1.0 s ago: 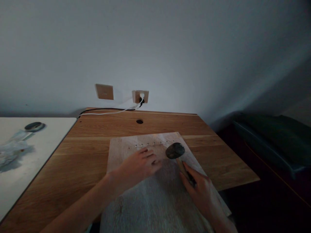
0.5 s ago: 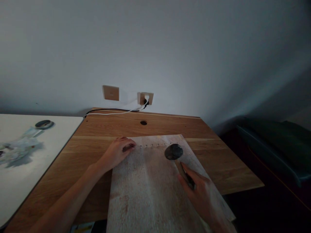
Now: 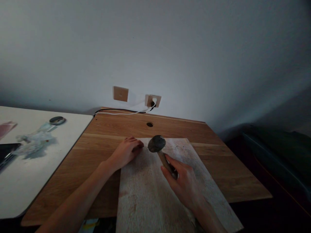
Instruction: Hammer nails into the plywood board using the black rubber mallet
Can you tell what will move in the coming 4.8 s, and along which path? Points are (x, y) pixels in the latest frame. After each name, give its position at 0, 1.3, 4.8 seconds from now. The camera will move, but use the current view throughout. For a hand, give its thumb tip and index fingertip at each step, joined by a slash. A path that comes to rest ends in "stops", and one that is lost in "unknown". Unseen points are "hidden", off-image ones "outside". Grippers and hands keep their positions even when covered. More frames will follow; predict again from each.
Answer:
black rubber mallet: (163, 157) (196, 187) (224, 173)
left hand: (139, 149)/(143, 149) (139, 150)/(142, 141) outside
right hand: (164, 165)/(160, 156) (198, 180)/(194, 180) outside

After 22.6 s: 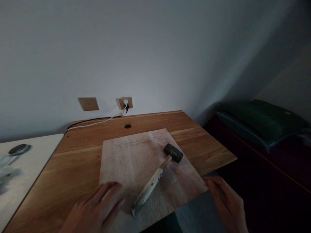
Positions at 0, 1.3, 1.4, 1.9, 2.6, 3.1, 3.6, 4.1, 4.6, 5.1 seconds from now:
bunch of small metal nails: (149, 138) (149, 138) (149, 138) (150, 138) (145, 139) (141, 139) (139, 140) (138, 141) (136, 140) (141, 139)
left hand: (116, 186)/(124, 178) (122, 145)/(126, 146) (123, 144)/(127, 146) (124, 143)/(126, 148) (125, 143)/(127, 147) (125, 144)/(127, 146) (124, 143)/(128, 146) (127, 142)/(130, 146) stops
right hand: (207, 181)/(203, 181) (155, 138)/(155, 139) (153, 138)/(154, 140) (150, 138)/(149, 139) (145, 140)/(143, 141) (144, 140)/(141, 143) (139, 141)/(137, 144) (137, 142)/(137, 144) (138, 140)/(136, 143) (143, 139)/(139, 142)

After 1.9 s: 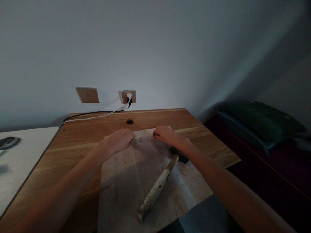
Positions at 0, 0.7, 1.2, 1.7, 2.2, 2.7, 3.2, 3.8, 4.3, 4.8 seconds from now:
bunch of small metal nails: (154, 136) (148, 137) (145, 137) (142, 137) (141, 138) (139, 137) (145, 137) (146, 137) (148, 141) (149, 150)
left hand: (127, 140)/(129, 145) (128, 140)/(130, 144) (127, 141)/(130, 144) (127, 140)/(131, 143) (130, 139)/(133, 143) (130, 140)/(134, 143) (132, 140)/(134, 141) (133, 140)/(133, 142) (128, 142)/(132, 144) (133, 142)/(135, 141)
right hand: (155, 136)/(153, 137) (149, 137)/(147, 139) (149, 138)/(145, 140) (143, 139)/(141, 141) (141, 139)/(141, 141) (142, 137)/(139, 140) (148, 137)/(143, 139) (149, 138)/(144, 140) (150, 142)/(145, 144) (151, 152)/(147, 154)

